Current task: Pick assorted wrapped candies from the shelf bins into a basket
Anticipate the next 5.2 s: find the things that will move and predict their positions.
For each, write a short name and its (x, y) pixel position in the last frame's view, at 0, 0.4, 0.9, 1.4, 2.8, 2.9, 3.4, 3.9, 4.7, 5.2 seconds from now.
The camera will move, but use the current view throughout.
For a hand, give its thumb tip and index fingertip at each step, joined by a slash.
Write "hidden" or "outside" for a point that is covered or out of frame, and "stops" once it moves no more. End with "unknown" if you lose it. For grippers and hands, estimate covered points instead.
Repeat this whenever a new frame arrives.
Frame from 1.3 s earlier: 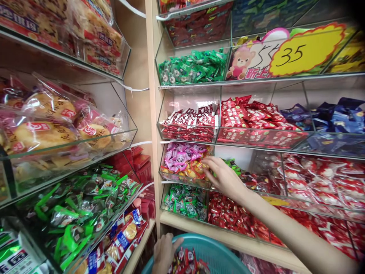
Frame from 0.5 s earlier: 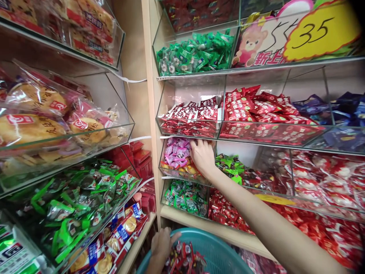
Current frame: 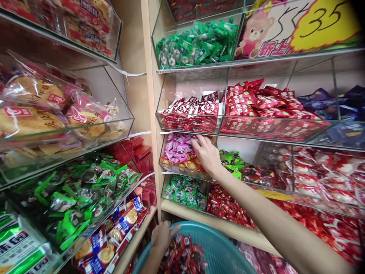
teal plastic basket: (194, 253) (199, 268) outside outside (198, 259) (198, 257) (198, 252) (198, 259) outside (200, 258)
pink wrapped candies: (196, 140) (200, 144) (201, 244) outside outside outside outside outside hidden hidden
pink wrapped candies: hidden hidden hidden hidden hidden hidden (181, 149) (185, 152) outside hidden
right hand: (197, 147)/(192, 140) (203, 152)/(197, 143) (210, 249)/(200, 240) outside/(209, 271) unknown

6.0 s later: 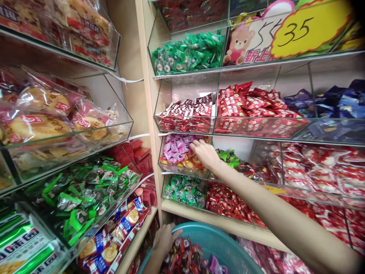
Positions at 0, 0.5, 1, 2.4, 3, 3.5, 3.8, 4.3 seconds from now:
teal plastic basket: (201, 253) (201, 252) (199, 247) (193, 261) (199, 248) (199, 245) (198, 241) (201, 238)
pink wrapped candies: (193, 142) (193, 142) (198, 140) (210, 268) hidden hidden hidden hidden
right hand: (195, 150)/(193, 149) (197, 149)/(192, 146) (203, 153)/(193, 147) (216, 262)/(214, 273) (171, 162)/(175, 155) (186, 148)/(185, 146) (187, 150)/(181, 141) (182, 153)/(175, 141)

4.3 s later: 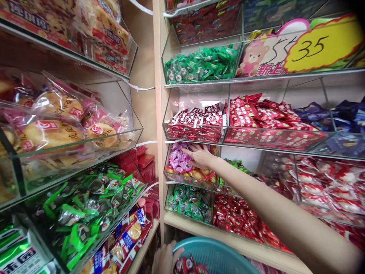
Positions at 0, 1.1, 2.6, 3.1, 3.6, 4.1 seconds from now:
teal plastic basket: (209, 260) (211, 261) outside outside outside outside
pink wrapped candies: hidden (185, 152) outside outside outside outside
right hand: (189, 162)/(182, 149) (189, 154)/(182, 149) outside/(226, 260) outside outside outside

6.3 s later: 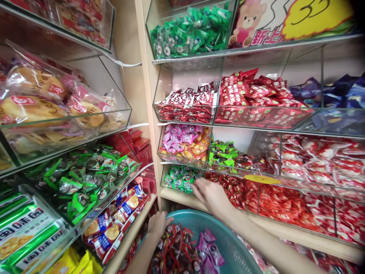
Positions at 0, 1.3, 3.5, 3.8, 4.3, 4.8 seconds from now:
teal plastic basket: (197, 247) outside (189, 214) (189, 216) (190, 219) (191, 223)
left hand: (172, 216)/(166, 218) (174, 217)/(166, 220) (170, 214)/(169, 210) unknown
right hand: (193, 185)/(196, 188) (205, 205)/(197, 195) (162, 144)/(170, 133) (163, 146)/(163, 134) (167, 141)/(166, 131) (170, 133)/(175, 125)

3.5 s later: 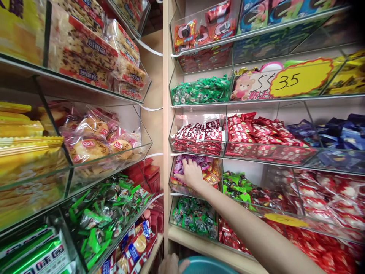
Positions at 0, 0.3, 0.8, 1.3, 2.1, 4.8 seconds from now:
teal plastic basket: (205, 267) (206, 270) outside outside hidden outside
pink wrapped candies: hidden hidden (184, 160) (188, 163) (209, 197) hidden
right hand: (176, 174)/(183, 162) (176, 176)/(177, 163) (181, 171)/(179, 160) (184, 163)/(188, 155) (213, 197)/(210, 186) (183, 184)/(181, 177)

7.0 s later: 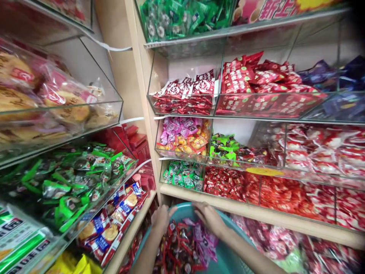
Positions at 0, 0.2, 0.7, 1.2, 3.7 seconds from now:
teal plastic basket: (195, 244) (197, 253) (194, 233) (194, 226) (190, 222)
right hand: (197, 213)/(191, 208) (203, 213)/(198, 206) (191, 223)/(185, 219) (159, 145)/(162, 144) (194, 204)/(193, 213)

